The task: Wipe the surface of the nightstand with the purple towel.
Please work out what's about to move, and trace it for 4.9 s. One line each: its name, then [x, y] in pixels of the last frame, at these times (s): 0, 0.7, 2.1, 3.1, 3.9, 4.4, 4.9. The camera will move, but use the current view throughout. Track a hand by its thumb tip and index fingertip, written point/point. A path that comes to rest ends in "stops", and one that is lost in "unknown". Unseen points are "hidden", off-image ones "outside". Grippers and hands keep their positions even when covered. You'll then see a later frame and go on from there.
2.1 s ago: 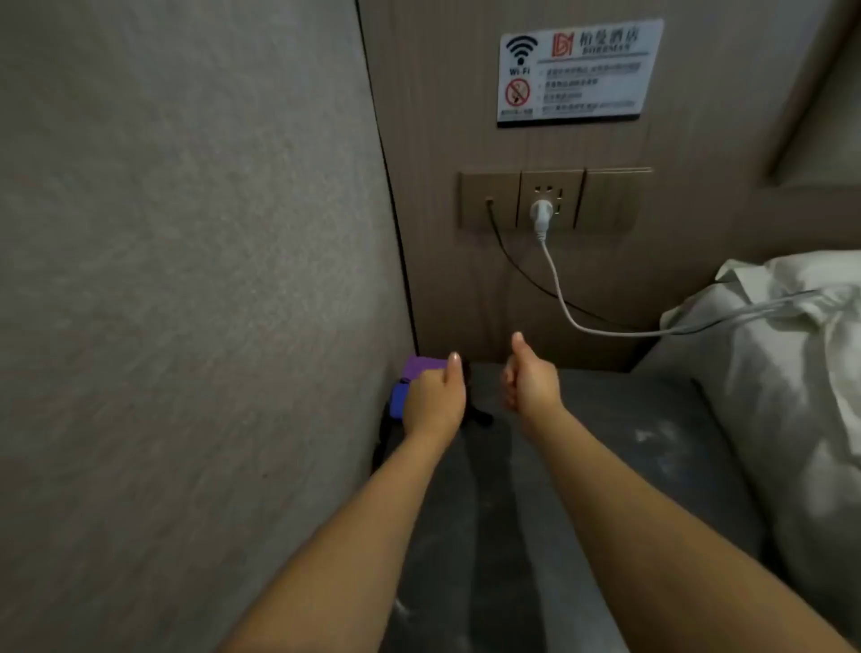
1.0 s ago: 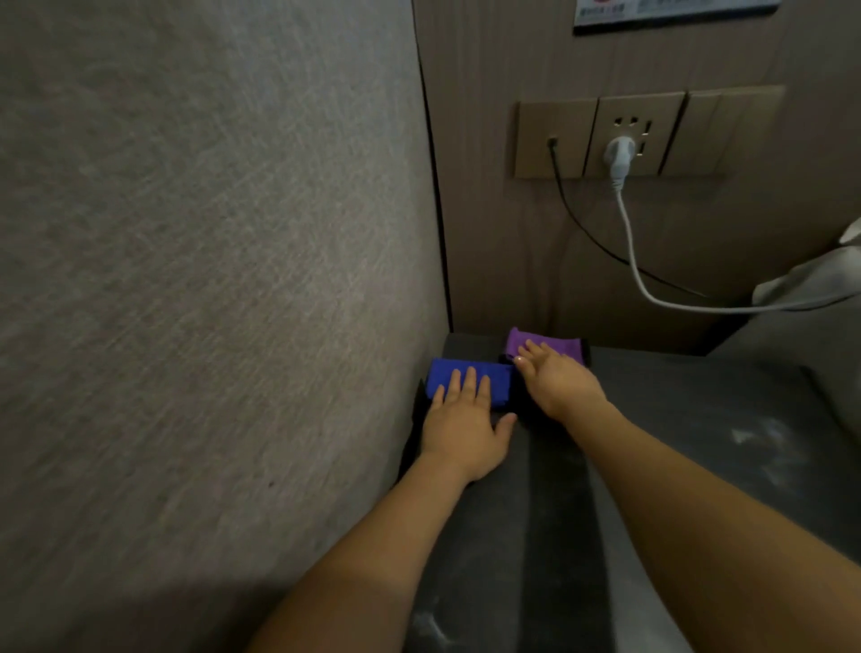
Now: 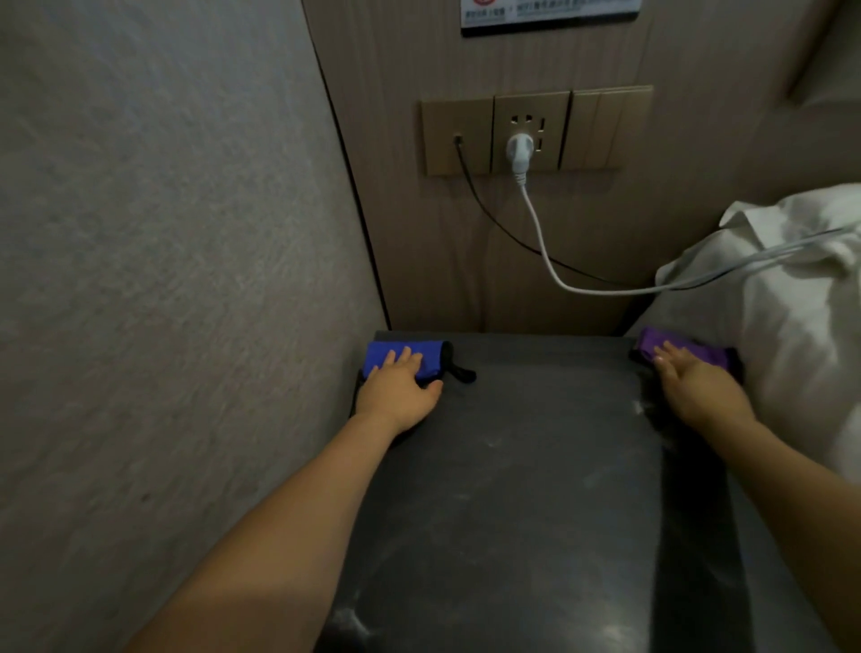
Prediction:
purple towel: [687, 354] [555, 361] [558, 369] [546, 405] [390, 409] [383, 409] [456, 421]
blue towel: [408, 359] [410, 338] [397, 354] stops
left hand: [440, 380]/[419, 347] [402, 348]/[396, 342] [415, 382]/[402, 342] [400, 350]/[395, 362] [401, 347]/[394, 359] [398, 346]/[392, 354] [408, 373]/[402, 346]
right hand: [657, 361]/[656, 350] [517, 376]/[524, 356] [533, 381]/[528, 363] [510, 414]/[519, 389] [350, 434]/[359, 399] [338, 442]/[341, 402] [425, 443]/[420, 408]

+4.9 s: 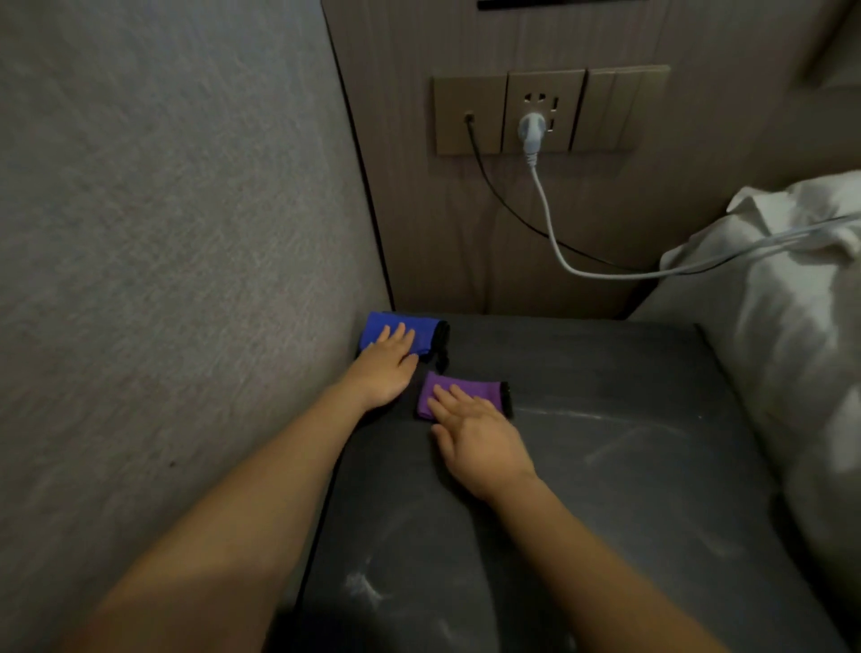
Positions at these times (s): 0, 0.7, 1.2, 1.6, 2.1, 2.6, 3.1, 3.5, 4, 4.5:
purple towel: [463, 400] [708, 399] [715, 409] [715, 409] [580, 413] [411, 417] [412, 433] [571, 428] [693, 402] [721, 422]
left hand: [414, 354]/[407, 327] [399, 387]/[405, 360] [402, 389]/[404, 359] [409, 393]/[405, 360] [403, 365]/[405, 342] [416, 339]/[420, 326] [420, 365]/[418, 329] [414, 374]/[416, 333] stops
right hand: [432, 421]/[426, 387] [675, 407]/[675, 384] [680, 416]/[678, 392] [678, 416]/[678, 392] [545, 420]/[544, 392] [372, 450]/[373, 411] [386, 467]/[376, 435] [547, 457]/[533, 437] [667, 415]/[657, 392] [692, 441]/[684, 411]

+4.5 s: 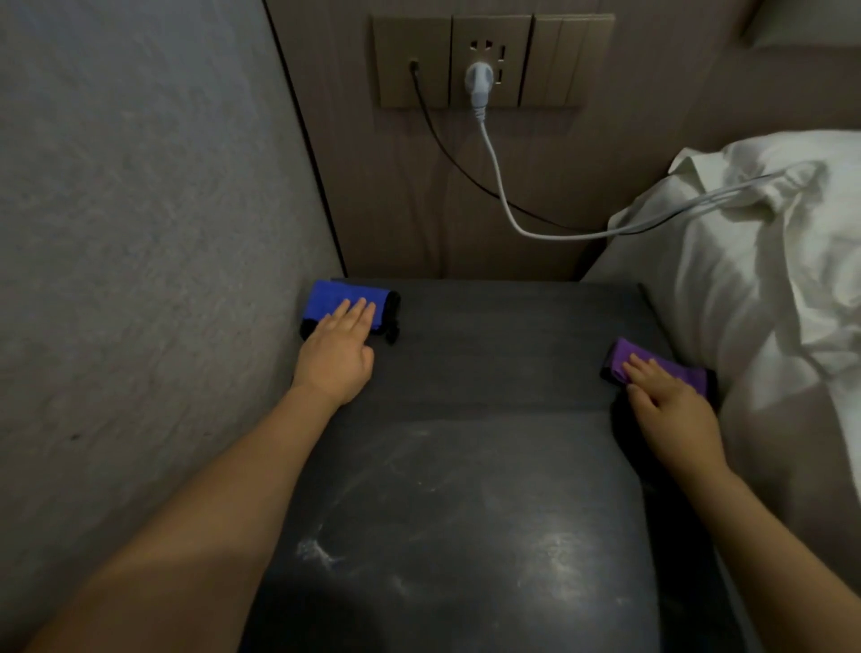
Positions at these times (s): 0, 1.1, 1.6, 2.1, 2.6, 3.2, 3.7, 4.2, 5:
purple towel: [659, 373] [330, 408] [348, 431] [526, 414] [662, 388] [588, 409] [397, 426] [340, 447] [481, 450]
right hand: [633, 391]/[628, 364] [278, 465]/[279, 441] [318, 479]/[312, 448] [500, 441]/[488, 418] [633, 403]/[627, 378] [547, 428]/[552, 400] [341, 498]/[355, 452] [289, 524]/[300, 477] [459, 490]/[442, 472]

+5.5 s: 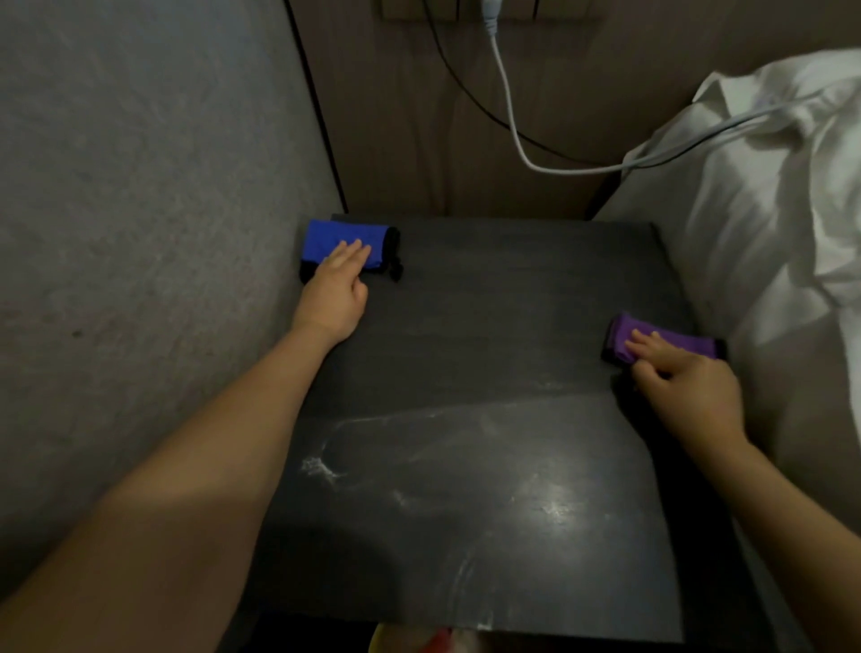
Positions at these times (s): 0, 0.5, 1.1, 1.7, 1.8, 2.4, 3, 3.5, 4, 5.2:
purple towel: [663, 347] [689, 364] [485, 379] [331, 393] [332, 401] [365, 420] [524, 400] [677, 377] [685, 407] [336, 419]
left hand: [355, 275]/[361, 239] [354, 274]/[360, 238] [354, 276]/[359, 239] [357, 276]/[362, 236] [355, 276]/[361, 236] [364, 313]/[370, 274] [365, 318]/[366, 275] [363, 316]/[366, 275] [364, 314]/[366, 273] [371, 315]/[368, 270]
right hand: [639, 363]/[629, 340] [658, 379]/[652, 354] [444, 415]/[446, 394] [277, 458]/[281, 416] [282, 469]/[277, 431] [325, 485]/[309, 466] [503, 449]/[484, 417] [650, 404]/[635, 371] [645, 440]/[634, 404] [293, 502]/[306, 441]

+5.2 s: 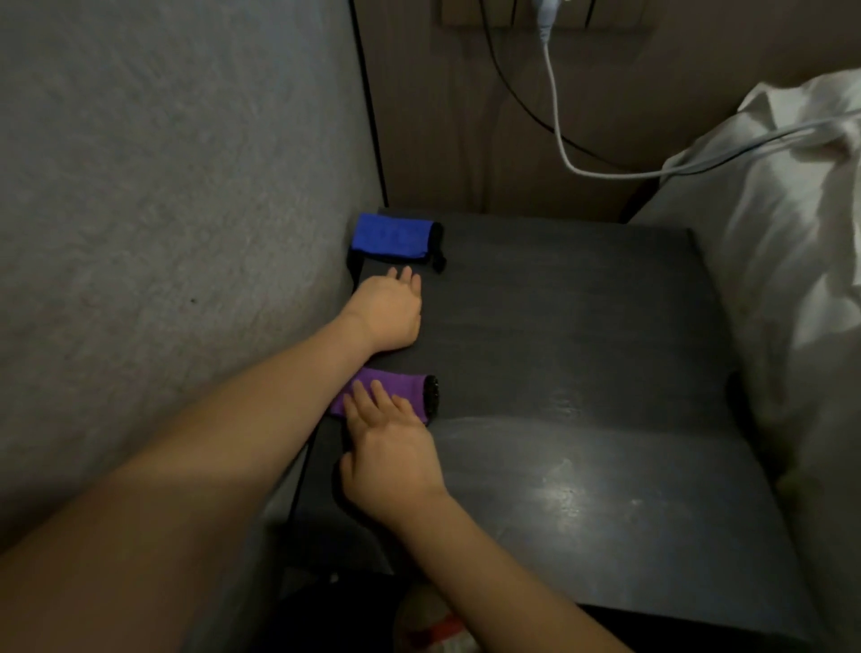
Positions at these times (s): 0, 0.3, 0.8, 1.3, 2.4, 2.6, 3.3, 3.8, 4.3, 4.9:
purple towel: [383, 397] [377, 417] [453, 424] [554, 424] [730, 436] [674, 449] [373, 416] [373, 439] [540, 443] [698, 424]
left hand: [416, 304]/[414, 262] [407, 303]/[413, 265] [406, 302]/[410, 269] [408, 302]/[411, 269] [408, 301]/[410, 268] [408, 302]/[409, 269] [407, 300]/[412, 268] [409, 300]/[412, 268] [408, 299]/[410, 266] [407, 348]/[407, 310]
right hand: [346, 468]/[354, 416] [342, 485]/[333, 440] [419, 460]/[409, 448] [525, 448]/[514, 433] [694, 445]/[685, 418] [635, 459]/[632, 433] [325, 465]/[325, 458] [338, 480]/[326, 468] [512, 473]/[498, 454] [674, 435]/[664, 409]

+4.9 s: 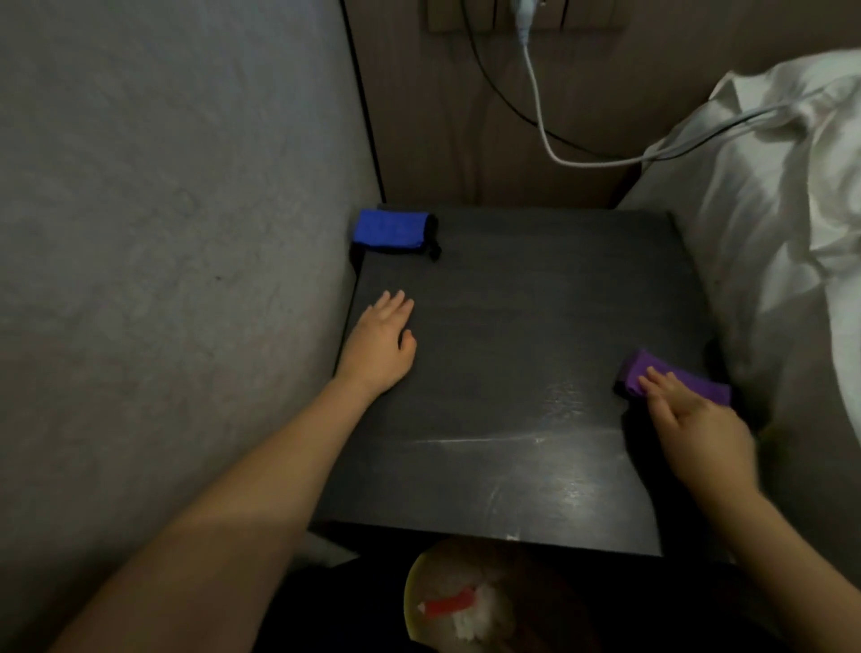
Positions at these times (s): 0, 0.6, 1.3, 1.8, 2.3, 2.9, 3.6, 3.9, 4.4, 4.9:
purple towel: [675, 385] [699, 412] [671, 433] [449, 437] [369, 455] [617, 444] [740, 464] [733, 476] [494, 460] [364, 455]
left hand: [407, 330]/[407, 295] [405, 339]/[405, 303] [402, 337]/[404, 302] [390, 368]/[400, 334] [385, 359]/[404, 339] [389, 381]/[405, 339] [391, 375]/[406, 333] [393, 376]/[404, 331] [386, 367]/[407, 330] [387, 365]/[410, 330]
right hand: [654, 396]/[645, 374] [669, 421]/[666, 398] [638, 451]/[627, 430] [418, 483]/[408, 479] [342, 509]/[332, 511] [591, 457]/[574, 439] [709, 472]/[696, 445] [702, 479]/[690, 451] [461, 495]/[449, 488] [319, 502]/[319, 464]

